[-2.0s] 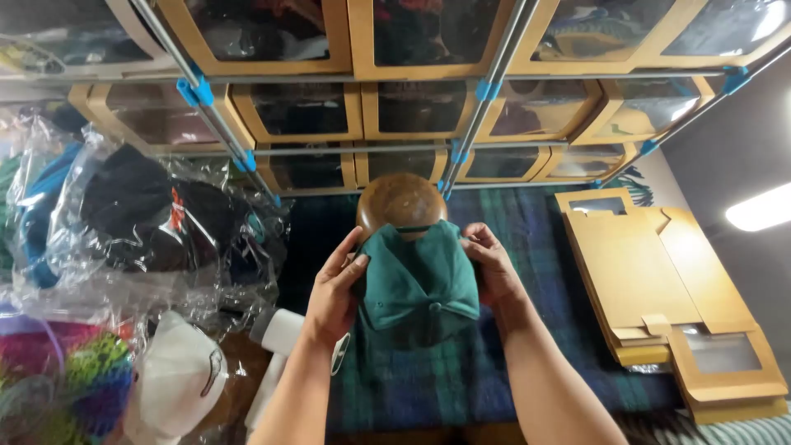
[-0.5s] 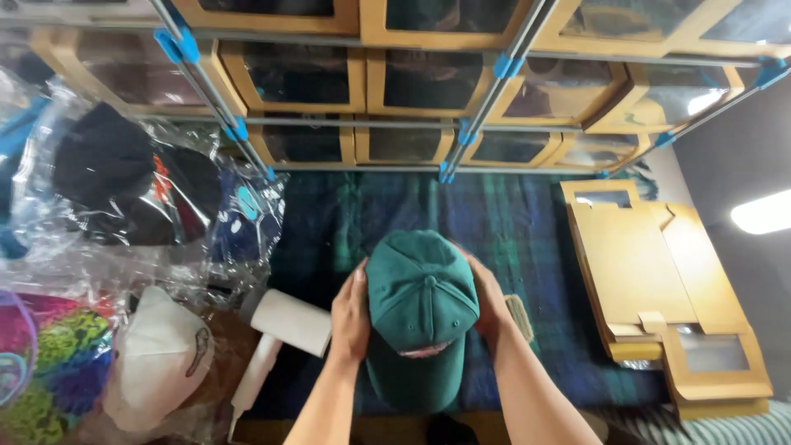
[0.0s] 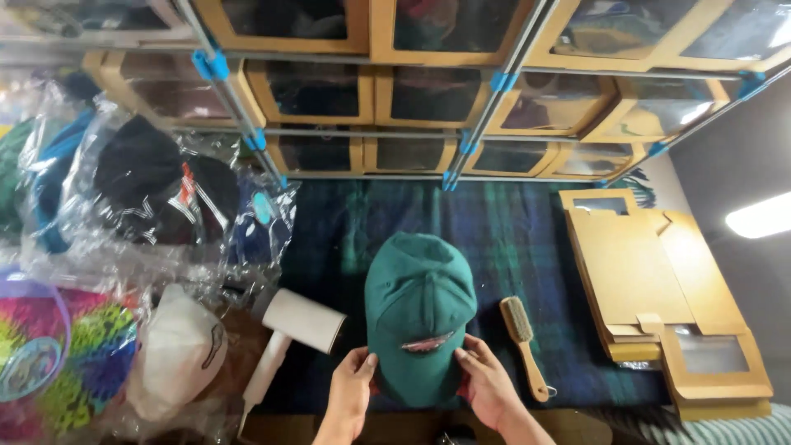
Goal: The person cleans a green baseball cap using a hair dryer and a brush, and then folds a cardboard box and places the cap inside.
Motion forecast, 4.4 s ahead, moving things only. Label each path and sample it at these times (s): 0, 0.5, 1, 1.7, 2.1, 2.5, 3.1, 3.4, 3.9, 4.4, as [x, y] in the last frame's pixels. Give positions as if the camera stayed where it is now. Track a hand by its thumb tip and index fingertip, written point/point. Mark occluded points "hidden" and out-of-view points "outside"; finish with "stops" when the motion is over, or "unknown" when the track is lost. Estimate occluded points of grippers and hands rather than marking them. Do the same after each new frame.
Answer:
white handheld hair dryer: [295, 329] [295, 329] [295, 329] [299, 329] [295, 357] [324, 366] [497, 296] [490, 277] [469, 262] [443, 253]
left hand: [372, 355]/[381, 351] [380, 299]/[376, 274] [405, 256]/[403, 254] [289, 362]/[271, 356] [315, 393]/[299, 385] [394, 387]/[381, 359] [429, 342]/[379, 298] [431, 342]/[380, 297] [433, 335]/[384, 289] [437, 331]/[387, 287]
right hand: [457, 349]/[454, 338] [468, 292]/[464, 274] [428, 252]/[425, 256] [466, 324]/[470, 314] [410, 403]/[406, 404] [377, 442]/[378, 374] [520, 343]/[521, 307] [512, 324]/[508, 288] [497, 307]/[489, 272] [477, 303]/[473, 260]

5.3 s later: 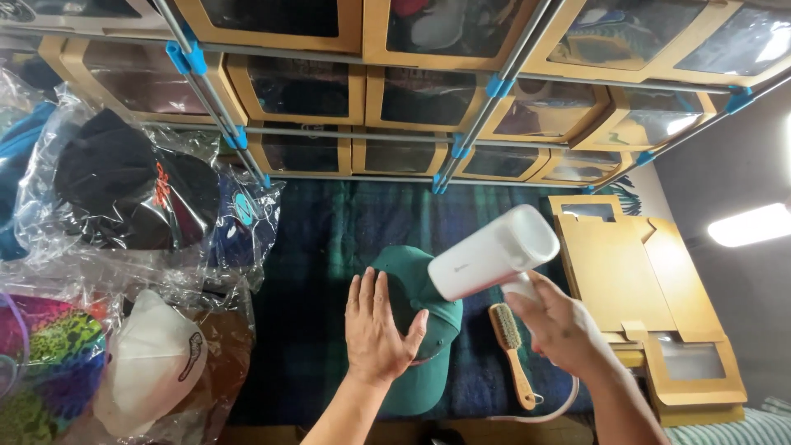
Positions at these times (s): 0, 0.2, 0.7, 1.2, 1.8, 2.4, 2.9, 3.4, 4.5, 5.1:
white handheld hair dryer: [494, 257] [465, 260] [464, 253] [456, 248] [498, 259] [483, 243] [519, 306] [383, 259] [451, 244] [436, 239]
left hand: [426, 313]/[382, 274] [427, 314]/[381, 275] [433, 312]/[370, 271] [433, 311]/[367, 270] [427, 309]/[373, 271] [423, 314]/[368, 274] [419, 311]/[366, 272] [379, 319]/[375, 298] [409, 266]/[406, 262] [394, 272]/[392, 263]
right hand: [513, 294]/[512, 272] [487, 309]/[475, 288] [497, 298]/[490, 251] [487, 289]/[478, 247] [519, 268]/[521, 291] [504, 285]/[495, 272] [531, 342]/[522, 344] [394, 367]/[402, 326] [408, 336]/[414, 308] [410, 333]/[414, 304]

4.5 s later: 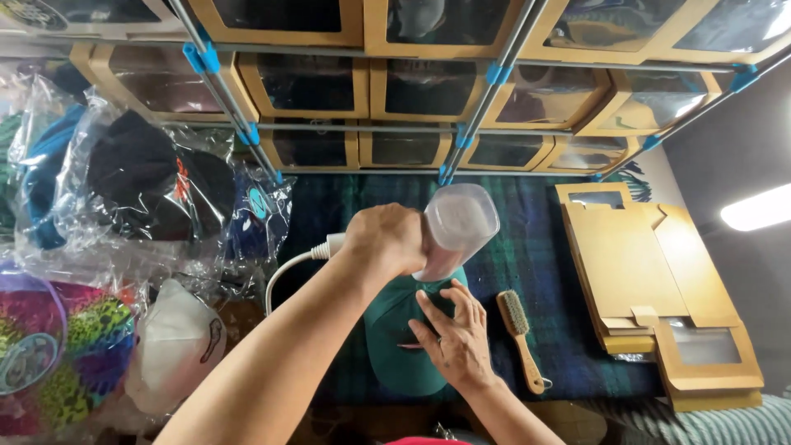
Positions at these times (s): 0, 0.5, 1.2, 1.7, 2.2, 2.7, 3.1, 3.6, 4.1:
white handheld hair dryer: [452, 232] [438, 229] [318, 287] [322, 311] [321, 321] [400, 246] [420, 199] [382, 208] [315, 280]
left hand: [412, 255]/[409, 252] [397, 261]/[396, 253] [327, 318]/[321, 326] [335, 337]/[331, 344] [332, 351]/[326, 353] [382, 268]/[369, 269] [400, 221]/[391, 224] [381, 232]/[362, 233] [320, 311]/[313, 315]
right hand: [415, 325]/[419, 297] [417, 322]/[420, 294] [434, 262]/[443, 237] [436, 261]/[443, 235] [437, 259]/[443, 236] [447, 260]/[442, 247] [451, 257]/[446, 245] stops

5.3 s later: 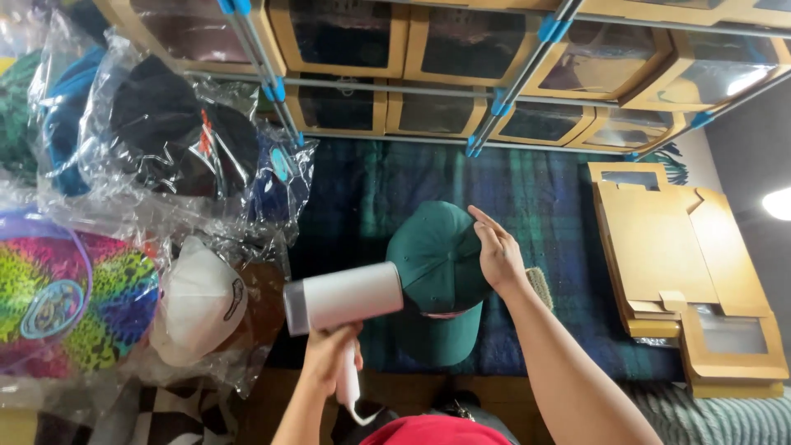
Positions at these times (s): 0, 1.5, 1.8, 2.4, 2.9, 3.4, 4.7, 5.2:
white handheld hair dryer: [342, 302] [377, 350] [377, 355] [366, 340] [350, 324] [344, 284] [459, 200] [461, 266]
left hand: [361, 329]/[356, 329] [403, 365]/[372, 344] [404, 361]/[409, 368] [391, 360]/[382, 352] [374, 339]/[368, 332] [358, 304]/[353, 322] [435, 223]/[415, 225] [464, 311]/[460, 284]
right hand: [482, 225]/[468, 208] [460, 225]/[457, 206] [459, 226]/[458, 207] [464, 221]/[461, 202] [461, 228]/[460, 209] [461, 230]/[459, 209] [480, 232]/[473, 222] [447, 345]/[437, 302]

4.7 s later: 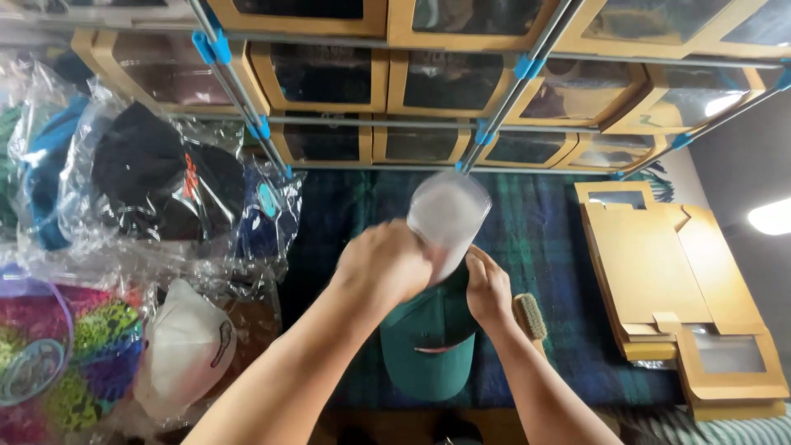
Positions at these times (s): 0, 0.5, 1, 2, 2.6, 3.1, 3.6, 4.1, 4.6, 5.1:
white handheld hair dryer: [445, 225] [451, 291] [513, 253] [473, 230] [459, 186] [535, 278] [509, 261] [513, 274] [526, 287] [530, 296]
left hand: [423, 251]/[403, 252] [457, 338]/[452, 309] [425, 282]/[395, 249] [434, 289]/[391, 261] [437, 283]/[414, 248] [431, 276]/[410, 244] [419, 247]/[405, 233] [417, 245]/[402, 233] [414, 251]/[401, 237] [411, 244]/[396, 232]
right hand: [471, 252]/[464, 240] [441, 375]/[430, 329] [528, 293]/[523, 276] [484, 271]/[495, 254] [476, 188]/[488, 201] [552, 289]/[539, 308] [508, 298]/[524, 293] [513, 309]/[532, 308] [538, 324]/[533, 334] [544, 314]/[524, 329]

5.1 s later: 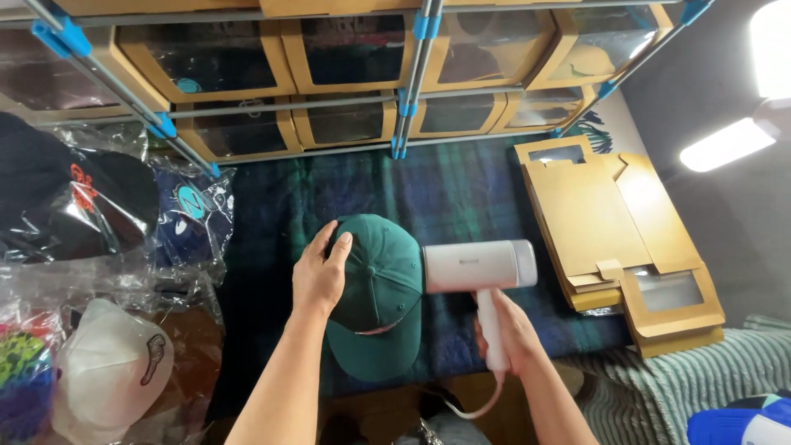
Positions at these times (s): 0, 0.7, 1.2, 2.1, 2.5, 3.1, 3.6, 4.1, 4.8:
white handheld hair dryer: [480, 271] [458, 200] [491, 275] [434, 297] [474, 346] [346, 376] [396, 383] [475, 337] [325, 367]
left hand: [346, 232]/[335, 221] [348, 227]/[338, 221] [345, 226]/[349, 226] [344, 224]/[349, 225] [307, 247]/[318, 244] [343, 348]/[344, 358] [341, 344]/[345, 357] [343, 344]/[353, 348] [325, 353]/[341, 353]
right hand: [493, 287]/[477, 303] [475, 217]/[469, 233] [501, 291]/[490, 312] [441, 349]/[460, 345] [490, 389]/[493, 381] [371, 412]/[380, 361] [432, 402]/[433, 375] [482, 370]/[490, 336] [348, 395]/[384, 368]

